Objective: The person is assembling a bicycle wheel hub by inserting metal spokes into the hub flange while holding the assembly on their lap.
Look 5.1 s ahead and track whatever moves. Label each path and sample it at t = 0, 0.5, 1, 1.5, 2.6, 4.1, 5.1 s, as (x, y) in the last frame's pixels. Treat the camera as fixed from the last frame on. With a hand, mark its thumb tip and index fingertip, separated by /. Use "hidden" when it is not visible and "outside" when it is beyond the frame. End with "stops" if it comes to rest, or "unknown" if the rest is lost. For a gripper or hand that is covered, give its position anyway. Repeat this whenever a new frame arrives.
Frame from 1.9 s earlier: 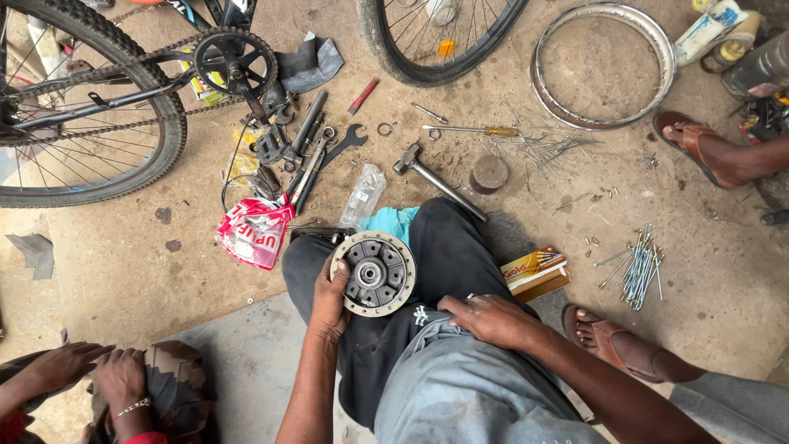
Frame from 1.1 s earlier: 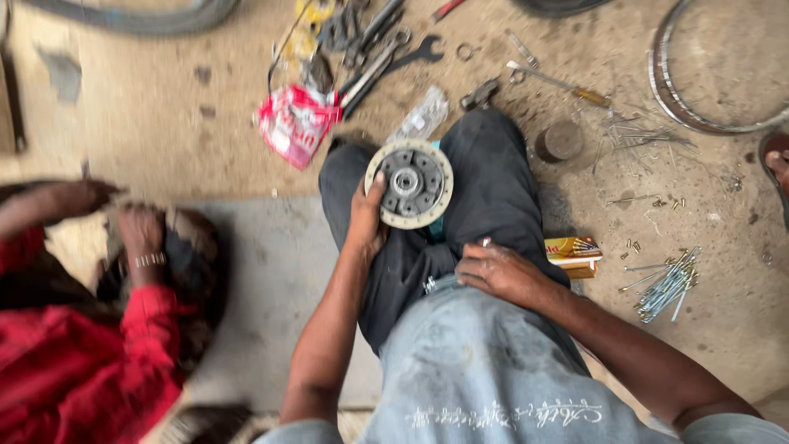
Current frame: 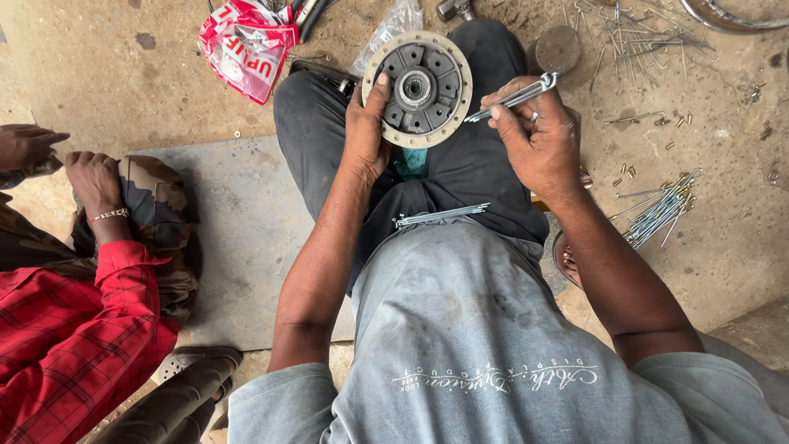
round metal wheel hub: (417, 89) (417, 79) (429, 73) (431, 63) (436, 59) (400, 49) (455, 49)
small bunch of metal spokes: (512, 97) (500, 105) (505, 105) (478, 81) hidden hidden hidden
thick bundle of metal spokes: (441, 215) (441, 215) (441, 215) (441, 215) (441, 215) (474, 197) (532, 70)
left hand: (380, 77)/(387, 69) (382, 71)/(379, 59) (395, 65)/(386, 51) (400, 64)/(379, 49) (407, 68)/(383, 61) (362, 50)/(373, 39) (443, 57)/(414, 55)
right hand: (496, 105)/(504, 89) (478, 113)/(483, 99) (476, 112)/(486, 103) (456, 99)/(471, 97) (499, 44)/(486, 14) (489, 210)/(494, 197) (502, 77)/(512, 66)

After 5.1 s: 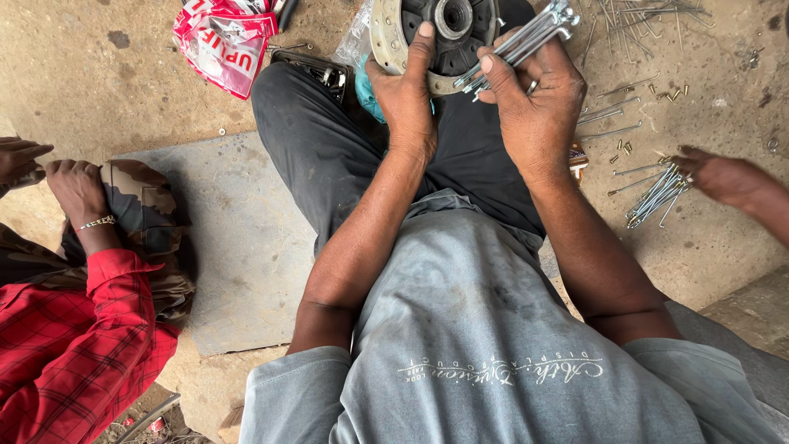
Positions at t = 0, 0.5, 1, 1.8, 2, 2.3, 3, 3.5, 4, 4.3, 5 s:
round metal wheel hub: (436, 27) (428, 27) (426, 28) (390, 68) (367, 70) (332, 67) (320, 71) (327, 75) (328, 67) (338, 61) (343, 58)
thick bundle of metal spokes: (518, 47) (493, 60) (520, 43) (437, 103) (452, 82) (452, 70) (341, 75) (340, 83) (336, 106) (396, 39) (430, 41)
left hand: (424, 37)/(395, 37) (403, 35)/(390, 30) (395, 44)/(389, 36) (349, 48)/(340, 45) (319, 60)/(319, 56) (287, 74)/(312, 73) (284, 84)/(282, 94) (286, 86)/(287, 92) (293, 79)/(297, 90) (296, 83)/(303, 84) (306, 77)/(304, 84)
right hand: (487, 56)/(497, 44) (476, 79)/(476, 64) (522, 28)/(497, 23) (440, 108)/(439, 86) (444, 98)/(448, 95) (459, 68)/(452, 60) (365, 67)/(361, 54) (363, 87)/(359, 77) (364, 105)/(369, 95) (401, 30)/(396, 32) (406, 53)/(409, 37)

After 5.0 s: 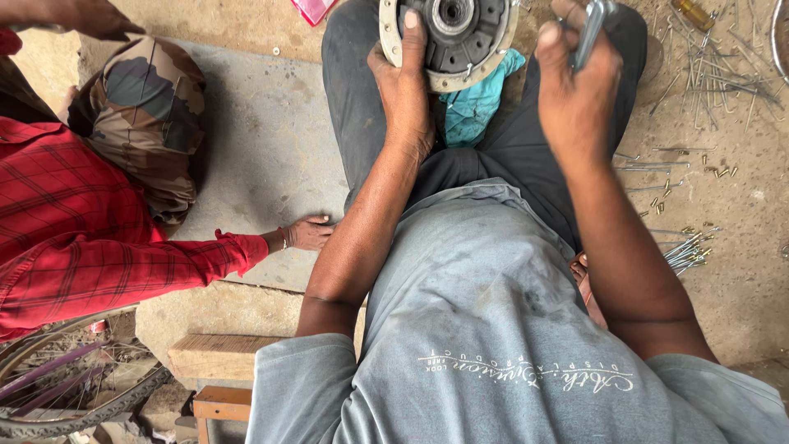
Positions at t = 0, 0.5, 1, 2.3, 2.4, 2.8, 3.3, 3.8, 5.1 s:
round metal wheel hub: (449, 22) (470, 70) (450, 60) (448, 37) (451, 38) (462, 37) (472, 38) (466, 41) (322, 41)
thick bundle of metal spokes: (589, 35) (542, 41) (500, 113) (533, 59) (539, 54) (523, 51) hidden hidden hidden
left hand: (411, 27)/(393, 34) (452, 43)/(427, 19) (427, 32)/(407, 17) (411, 26)/(393, 23) (415, 24)/(395, 21) (434, 20)/(408, 21) (433, 24)/(415, 26) (439, 28)/(412, 23) (282, 54)/(288, 50)
right hand: (532, 40)/(534, 25) (510, 61)/(528, 28) (496, 102)/(506, 78) (517, 61)/(523, 54) (521, 56)/(527, 51) (497, 62)/(508, 54) (549, 41)/(556, 46) (519, 61)/(528, 45) (427, 114)/(432, 98)

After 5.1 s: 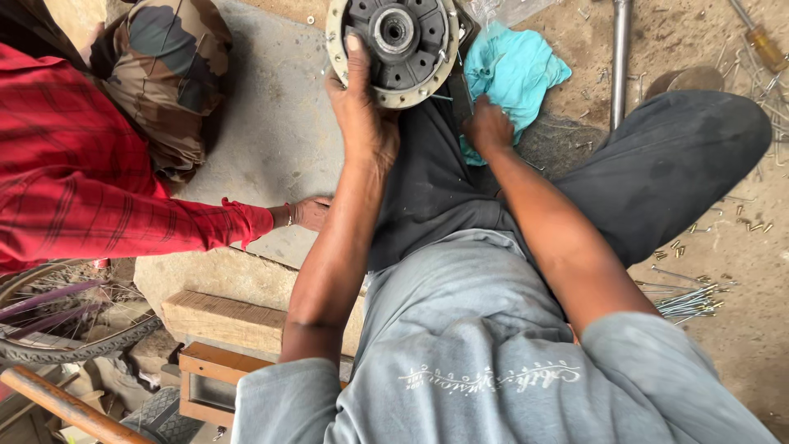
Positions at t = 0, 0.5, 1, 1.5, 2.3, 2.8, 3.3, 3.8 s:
round metal wheel hub: (393, 37) (427, 35) (430, 43) (446, 42) (504, 67) (559, 92) (453, 82) (415, 72)
single metal spoke: hidden (515, 81) (452, 63) (435, 63) hidden hidden hidden hidden
left hand: (351, 46)/(354, 37) (373, 49)/(383, 33) (381, 53)/(385, 36) (388, 47)/(393, 27) (463, 46)/(460, 34) (565, 72)/(539, 4) (437, 128)/(430, 52) (399, 107)/(405, 97)
right hand: (474, 120)/(483, 105) (533, 85)/(522, 86) (452, 42)/(450, 62) (505, 26)/(523, 5) unknown

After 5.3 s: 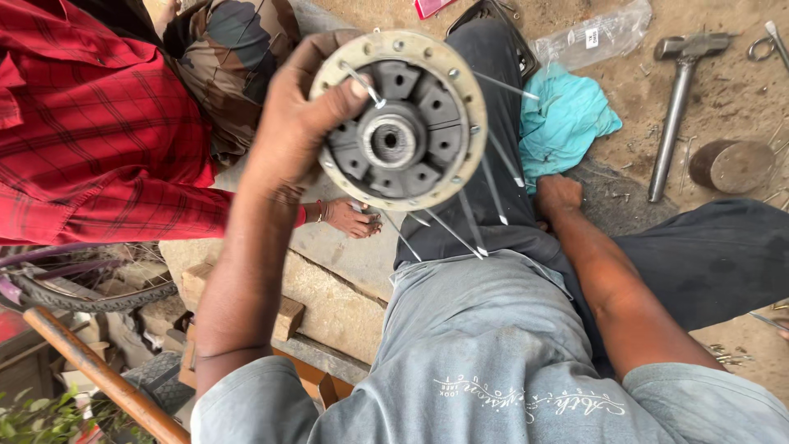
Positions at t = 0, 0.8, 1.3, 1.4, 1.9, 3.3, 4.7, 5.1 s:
round metal wheel hub: (398, 122) (462, 114) (494, 130) (512, 135) (521, 135) (519, 156) (445, 138) (448, 141)
few hooked metal spokes: hidden (663, 99) (609, 92) (597, 90) (637, 80) (649, 124) (584, 129) (588, 114)
left hand: (367, 88)/(352, 35) (445, 106)/(422, 57) (506, 127)/(455, 68) (503, 125)/(460, 68) (492, 115)/(462, 90) (509, 191)/(462, 100) (445, 191)/(449, 203) (453, 198)/(458, 199)
right hand: (543, 190)/(544, 186) (632, 123)/(621, 121) (506, 117)/(513, 106) (559, 89)/(564, 81) (610, 121)/(610, 82) (613, 192)/(606, 89) (566, 145)/(564, 121) (577, 129)/(582, 114)

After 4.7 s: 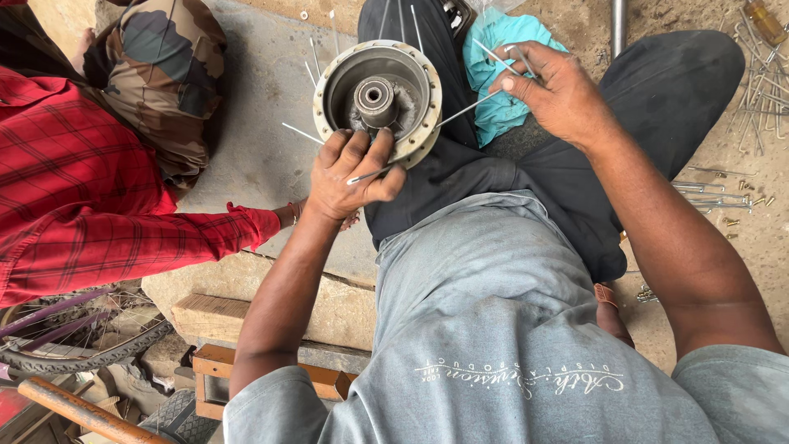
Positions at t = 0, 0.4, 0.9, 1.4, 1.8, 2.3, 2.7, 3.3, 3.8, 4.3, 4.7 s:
round metal wheel hub: (377, 106) (385, 110) (379, 116) (385, 114) (377, 105) (379, 107) (384, 101) (388, 95) (388, 94) (391, 90) (384, 82)
few hooked metal spokes: (514, 63) (514, 46) (453, 68) (442, 61) (450, 76) (436, 79) (446, 75) (447, 64) (490, 60) (508, 92) (501, 107)
left hand: (394, 161)/(398, 170) (407, 167)/(410, 165) (416, 172)/(403, 170) (415, 177)/(412, 170) (419, 207)/(431, 182) (432, 226)/(449, 202) (370, 224)/(357, 213) (350, 114)/(353, 94) (354, 119)/(352, 94) (357, 121)/(357, 88) (363, 125)/(351, 78)
right hand: (501, 83)/(494, 60) (508, 64)/(509, 47) (447, 79)/(455, 76) (439, 77)/(447, 61) (426, 87)/(426, 72) (414, 91)/(421, 81) (423, 91)/(425, 81) (429, 80)/(430, 78) (487, 67)/(474, 67) (502, 110)/(499, 105) (490, 122)/(490, 118)

